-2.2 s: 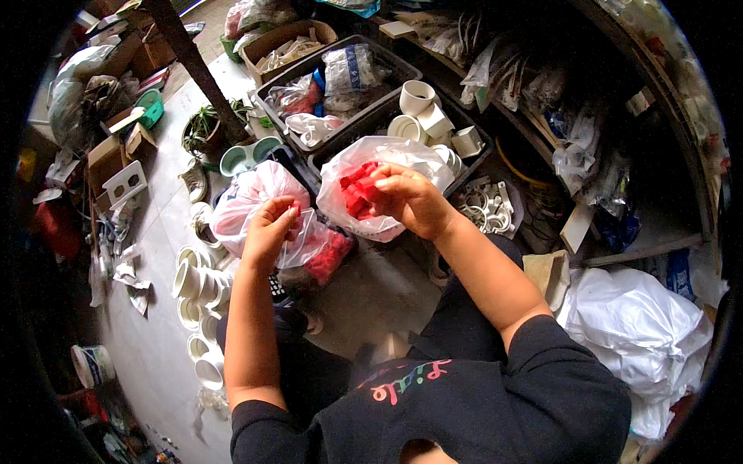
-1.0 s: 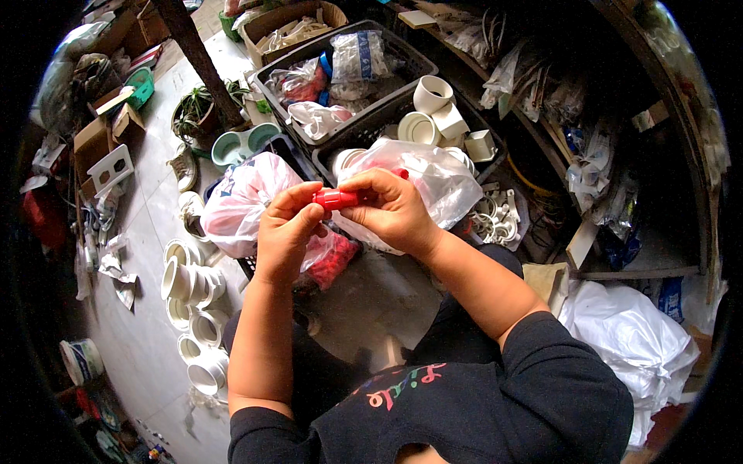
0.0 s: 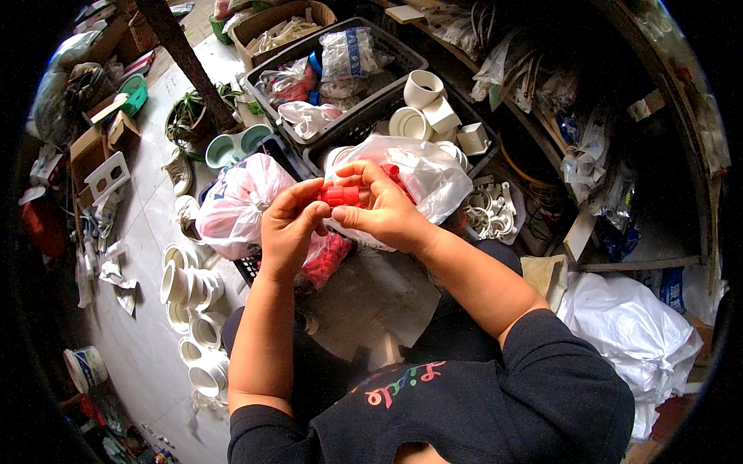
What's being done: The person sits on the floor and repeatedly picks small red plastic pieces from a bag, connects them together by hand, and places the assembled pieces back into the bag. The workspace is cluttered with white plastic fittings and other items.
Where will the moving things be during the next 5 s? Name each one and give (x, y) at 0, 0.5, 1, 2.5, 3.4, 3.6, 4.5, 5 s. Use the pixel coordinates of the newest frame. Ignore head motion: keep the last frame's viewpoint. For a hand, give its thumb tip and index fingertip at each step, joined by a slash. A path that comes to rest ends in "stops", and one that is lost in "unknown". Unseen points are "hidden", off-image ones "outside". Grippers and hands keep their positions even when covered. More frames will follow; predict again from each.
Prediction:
right hand: (340, 191)/(337, 180) (344, 188)/(340, 183) (341, 195)/(338, 178) (334, 201)/(337, 184) (337, 194)/(335, 206) (334, 201)/(337, 190) (329, 211)/(335, 205) (333, 213)/(336, 217)

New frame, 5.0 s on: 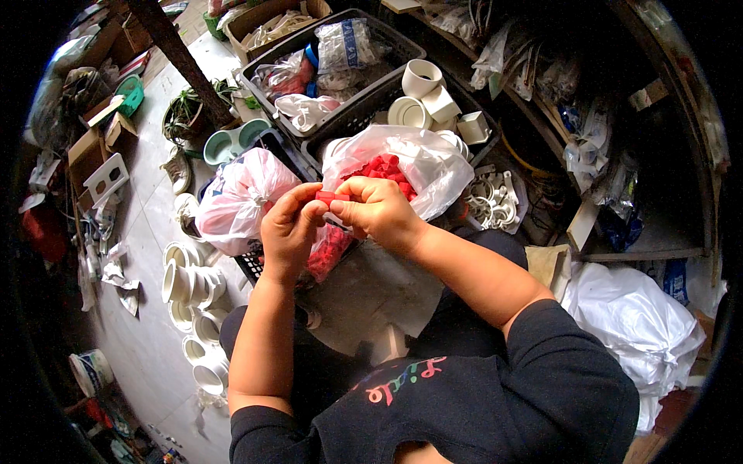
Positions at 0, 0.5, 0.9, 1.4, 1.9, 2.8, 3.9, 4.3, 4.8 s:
red threaded plastic cap: hidden hidden hidden (307, 191) (302, 189) (325, 193) stops
left hand: (321, 201)/(320, 187) (309, 195)/(314, 185) (307, 192)/(315, 184) (298, 193)/(302, 183) (297, 195)/(297, 183) (325, 204)/(321, 181) stops
right hand: (332, 206)/(335, 210) (391, 162)/(397, 147) (393, 191)/(389, 185) (392, 208)/(388, 200) (392, 203)/(390, 203) (360, 171)/(351, 172) (351, 167)/(344, 176) (347, 168)/(344, 161) (347, 174)/(344, 162)

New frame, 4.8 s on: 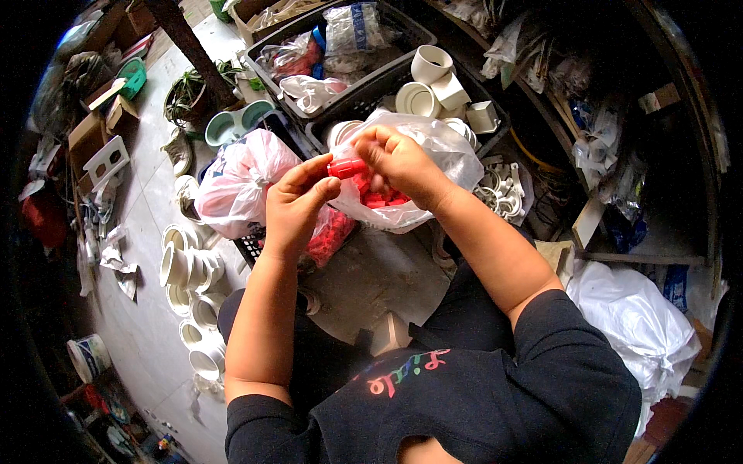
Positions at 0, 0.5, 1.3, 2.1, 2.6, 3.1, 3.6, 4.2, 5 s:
left hand: (332, 179)/(330, 157) (326, 175)/(323, 156) (324, 174)/(321, 155) (326, 177)/(324, 156) (325, 178)/(326, 160) (303, 170)/(305, 154) (279, 212)/(282, 211) (322, 221)/(320, 220) (303, 220)/(301, 212)
right hand: (355, 155)/(352, 143) (355, 159)/(349, 137) (347, 161)/(347, 138) (344, 171)/(344, 159) (343, 180)/(347, 173) (372, 188)/(380, 179) (359, 195)/(356, 173) (356, 175)/(358, 167) (385, 142)/(370, 159)

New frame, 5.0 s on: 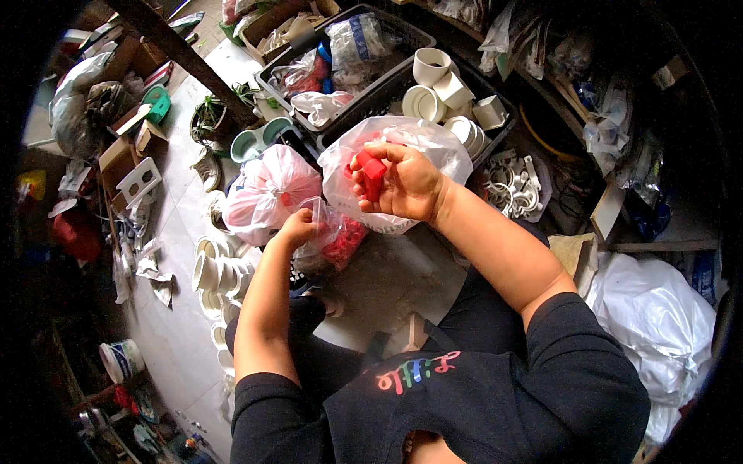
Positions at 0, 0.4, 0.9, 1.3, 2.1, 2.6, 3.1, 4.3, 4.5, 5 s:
red plastic pipe sleeve: (373, 169) (359, 190) (329, 229) (320, 233) (323, 198) (316, 205) (315, 207) (311, 210) (313, 209) (318, 206)
red threaded plastic cap: hidden (284, 213) (316, 228) (311, 222) (303, 211) stops
left hand: (320, 227)/(319, 220) (281, 223)/(278, 208) (306, 232)/(315, 220) (279, 223)/(297, 226) (302, 221)/(302, 205) (300, 223)/(298, 205) stops
right hand: (369, 147)/(356, 165) (355, 169)/(348, 184) (323, 238)/(315, 226) (309, 221)/(307, 218) (328, 187)/(325, 182) (326, 210)/(317, 192) (325, 212)/(315, 197) (323, 213)/(317, 199) (322, 206)/(321, 204) (321, 215)/(321, 198)

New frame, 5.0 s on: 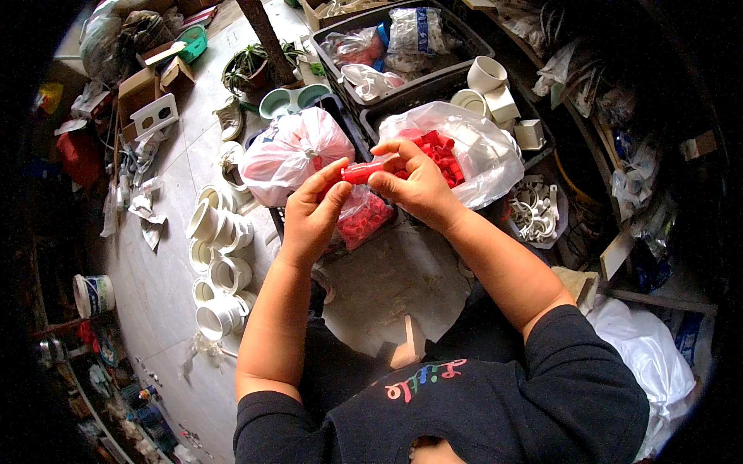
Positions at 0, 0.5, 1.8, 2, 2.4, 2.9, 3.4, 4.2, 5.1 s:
right hand: (372, 182)/(374, 165) (374, 180)/(373, 151) (368, 184)/(370, 168) (370, 193)/(369, 176) (371, 176)/(372, 175) (367, 184)/(373, 176) (366, 189)/(370, 174) (366, 189)/(372, 170) (427, 133)/(435, 126)

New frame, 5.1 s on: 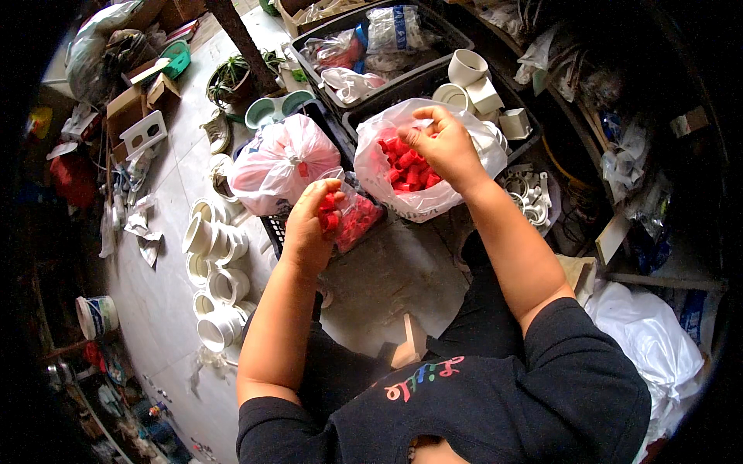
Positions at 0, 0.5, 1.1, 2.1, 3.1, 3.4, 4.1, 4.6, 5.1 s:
red plastic pipe sleeve: hidden (372, 162) (363, 170) (360, 179) stops
red threaded plastic cap: (327, 202) (335, 184) (330, 181) (340, 181) stops
left hand: (319, 183)/(334, 182) (320, 182)/(335, 172) (315, 176)/(325, 161) (339, 189)/(339, 170) (345, 194)/(340, 168) stops
right hand: (405, 132)/(414, 124) (370, 169)/(362, 139) (360, 185)/(356, 159) (358, 190)/(357, 176) (356, 180)/(354, 160) (356, 177)/(352, 153) (358, 183)/(353, 164) (353, 178)/(351, 158) (355, 177)/(352, 163)

